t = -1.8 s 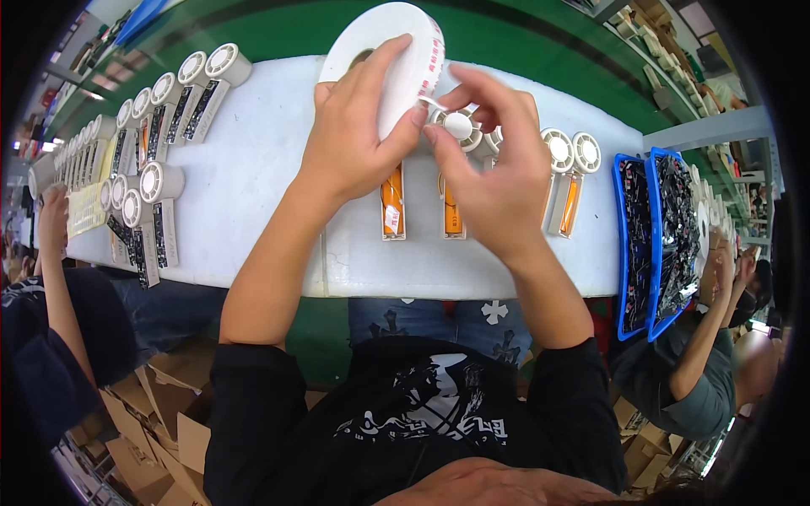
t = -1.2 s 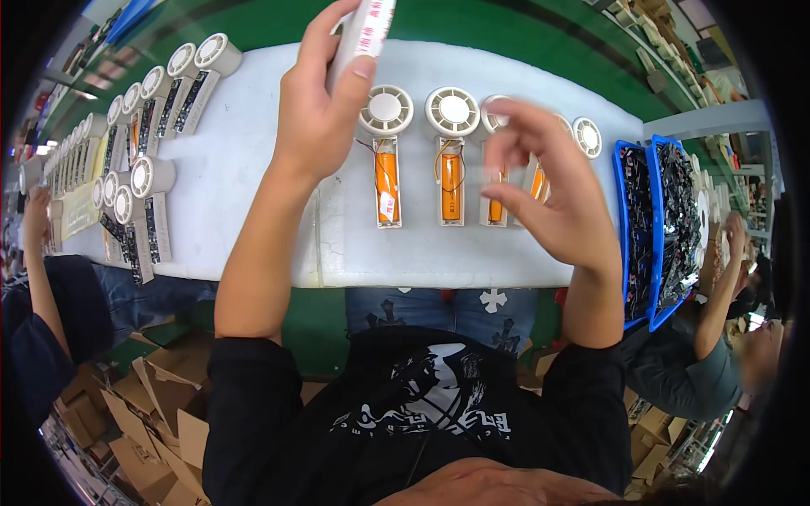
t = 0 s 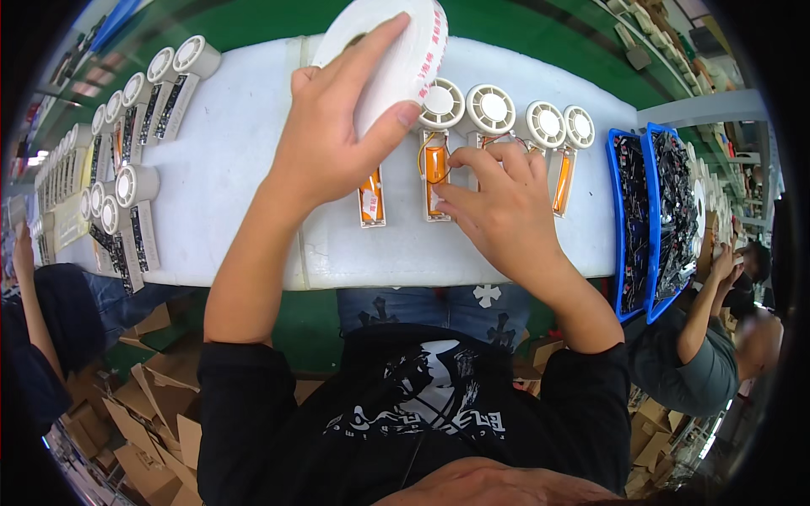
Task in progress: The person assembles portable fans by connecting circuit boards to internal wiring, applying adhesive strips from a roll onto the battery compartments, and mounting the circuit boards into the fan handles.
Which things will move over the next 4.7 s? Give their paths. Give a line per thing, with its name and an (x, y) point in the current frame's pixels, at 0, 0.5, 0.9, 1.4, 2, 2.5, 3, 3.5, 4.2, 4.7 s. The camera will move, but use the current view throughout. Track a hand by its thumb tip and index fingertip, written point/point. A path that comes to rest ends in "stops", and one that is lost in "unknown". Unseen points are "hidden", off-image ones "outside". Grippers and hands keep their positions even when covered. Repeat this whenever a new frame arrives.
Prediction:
white foam tape roll: (380, 63) (366, 65) (372, 65) (339, 46) (369, 65) (382, 71) (388, 71) (377, 68) (317, 33) (355, 50)
white tape piece with red print: hidden hidden (425, 121) (520, 167) (479, 198) stops
white tape piece with red print: hidden hidden hidden hidden hidden hidden hidden hidden (568, 127) (521, 209)
left hand: (402, 138)/(396, 30) (410, 129)/(407, 34) (407, 128)/(407, 38) (363, 55)/outside (405, 91)/(355, 14) (402, 118)/(379, 26) (408, 150)/(408, 41) (411, 154)/(408, 48) (321, 64)/(306, 4) (366, 97)/(339, 17)
right hand: (454, 211)/(445, 190) (430, 138)/(440, 81) (436, 127)/(450, 81) (517, 172)/(537, 113) (486, 205)/(464, 167) (487, 215)/(485, 193) (500, 201)/(500, 181) (444, 168)/(469, 114) (542, 136)/(612, 90) (522, 211)/(516, 163)

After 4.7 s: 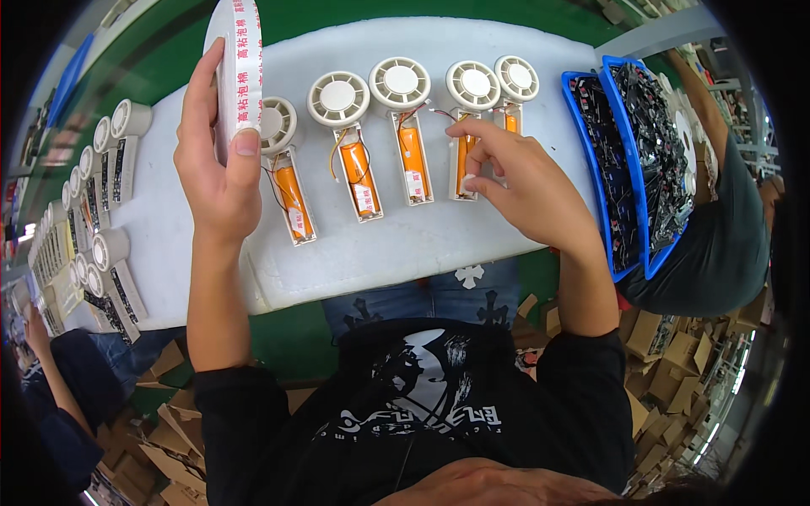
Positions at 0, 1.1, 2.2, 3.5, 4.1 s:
white foam tape roll: (234, 78) (253, 97) (240, 84) (219, 89) (168, 100)
left hand: (249, 124)/(217, 49) (325, 161)/(267, 56) (244, 116)/(224, 56) (254, 127)/(208, 62) (220, 99)/(162, 75)
right hand: (473, 185)/(453, 135) (331, 164)/(323, 111) (527, 172)/(507, 122) (501, 101)/(503, 88) outside

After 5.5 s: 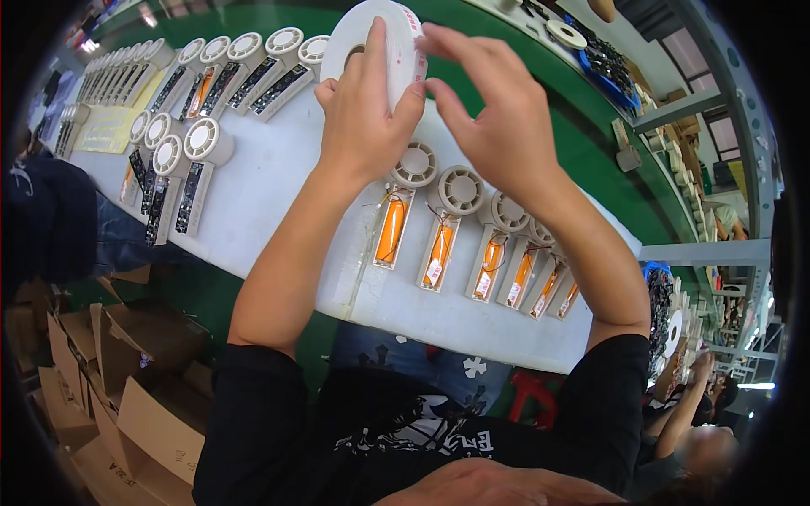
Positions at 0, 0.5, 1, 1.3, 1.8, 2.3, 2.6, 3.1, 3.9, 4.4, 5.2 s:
white foam tape roll: (373, 61) (405, 62) (434, 59) (404, 40) (396, 55) (403, 64) (410, 64) (418, 65) (406, 76) (416, 78) (400, 83)
white fan with orange battery: (625, 149) (625, 149) (625, 149) (625, 149) (625, 149) (625, 149) (625, 149) (625, 149) (625, 149) (625, 149) (516, 95)
white tape piece with red print: hidden (433, 77) (439, 77) (511, 36) (392, 246) (389, 250) (390, 247) (397, 230) stops
left hand: (423, 88)/(376, 26) (418, 84)/(402, 38) (428, 76)/(437, 48) (407, 61)/(411, 31) (399, 64)/(391, 12) (424, 79)/(392, 23) unknown
right hand: (441, 84)/(427, 39) (437, 84)/(435, 36) (455, 86)/(477, 81) (534, 42)/(557, 23) (406, 250)/(395, 210) (400, 255)/(393, 226) (403, 253)/(395, 233) (413, 238)/(410, 225) (556, 284)/(561, 258) (629, 152)/(610, 177) (534, 111)/(551, 95)

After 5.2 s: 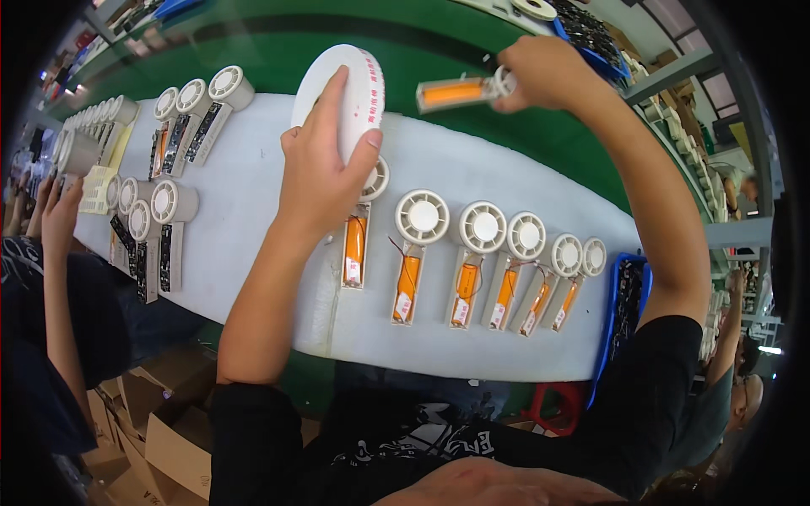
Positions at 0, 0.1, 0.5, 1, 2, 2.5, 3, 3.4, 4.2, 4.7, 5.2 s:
white foam tape roll: (338, 108) (335, 104) (343, 101) (338, 105) (325, 83) (320, 93) (326, 95) (319, 91) (329, 92) (315, 71) (601, 180)
white fan with orange battery: (478, 90) (471, 123) (486, 156) stops
white tape piece with red print: hidden hidden hidden hidden (429, 27) (439, 179) stops
left hand: (373, 140)/(344, 78) (371, 137)/(342, 77) (382, 137)/(347, 72) (378, 128)/(336, 71) (296, 91)/(311, 61) (315, 105)/(309, 70) (324, 110)/(313, 70) (319, 108)/(308, 70) (332, 108)/(320, 66) (330, 107)/(316, 42) (595, 231)/(622, 196)
right hand: (506, 102)/(524, 79) (504, 131)/(517, 101) (483, 142)/(480, 105) (396, 134)/(374, 84) (429, 58)/(452, 9) (444, 167)/(457, 157) (445, 170)/(459, 166) (447, 177)/(463, 175) (447, 171)/(452, 167) (537, 224)/(531, 207) (600, 346)/(606, 323)

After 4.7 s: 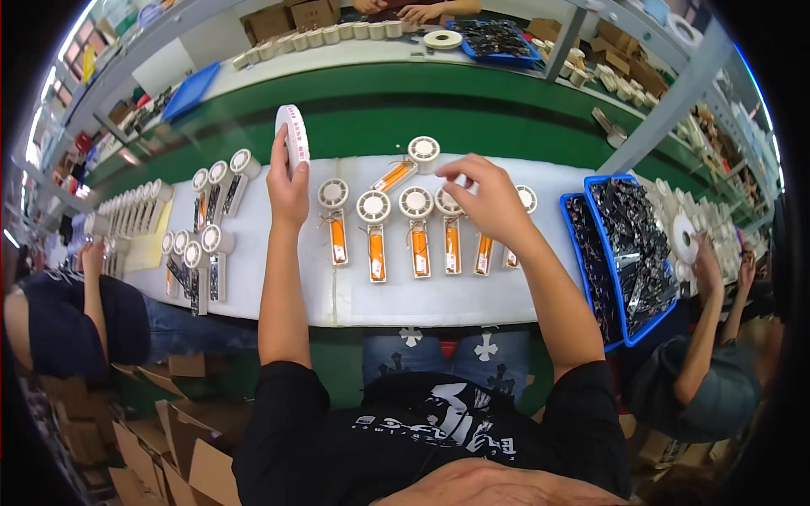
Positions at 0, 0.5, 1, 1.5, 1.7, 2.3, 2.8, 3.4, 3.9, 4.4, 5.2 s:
white foam tape roll: (292, 142) (513, 146) (540, 169) stops
black circuit board: hidden hidden hidden hidden hidden hidden hidden hidden hidden (644, 301) (473, 312)
left hand: (304, 159)/(288, 125) (514, 180)/(530, 147) (539, 194)/(546, 177) (527, 279)/(509, 280) (505, 307)/(490, 316) (467, 307)/(468, 325) (465, 308)/(466, 322) (485, 308)/(488, 322) (486, 362)/(479, 375) (446, 338)/(445, 333) (478, 322)/(477, 308)
right hand: (450, 187)/(441, 178) (568, 273)/(566, 251) (556, 293)/(556, 277) (541, 301)/(541, 274) (514, 316)/(514, 286) (493, 303)/(473, 277) (498, 300)/(474, 276) (529, 308)/(507, 282) (642, 295)/(646, 302) (641, 299)/(646, 309) (507, 274)/(520, 255)

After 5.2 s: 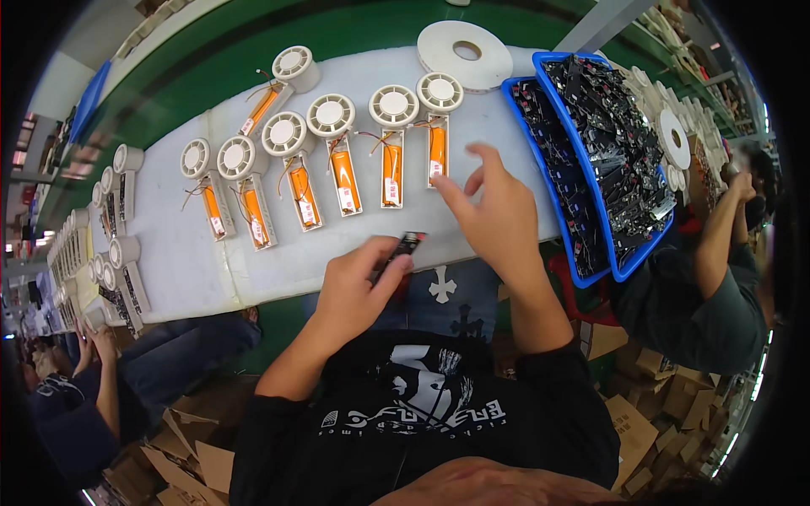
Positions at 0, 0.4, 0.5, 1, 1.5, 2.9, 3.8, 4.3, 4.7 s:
white fan with orange battery: (438, 124) (448, 185) stops
black circuit board: (397, 254) (387, 273) (389, 274) (406, 239) (412, 230) (409, 236) stops
white tape piece with red print: (435, 172) (447, 240) stops
left hand: (407, 266)/(402, 248) (407, 275)/(413, 267) (412, 272)/(419, 273) (405, 229)/(426, 217) (415, 222)/(427, 198) (420, 236)/(427, 213) (414, 225)/(423, 204) (419, 226)/(423, 203) (421, 229)/(428, 215)
right hand: (435, 196)/(452, 167) (442, 240)/(470, 196) (448, 238)/(468, 196) (445, 202)/(437, 190) (442, 199)/(443, 191) (446, 221)/(444, 196) (448, 205)/(443, 192) (441, 207)/(440, 195) (437, 215)/(439, 199)

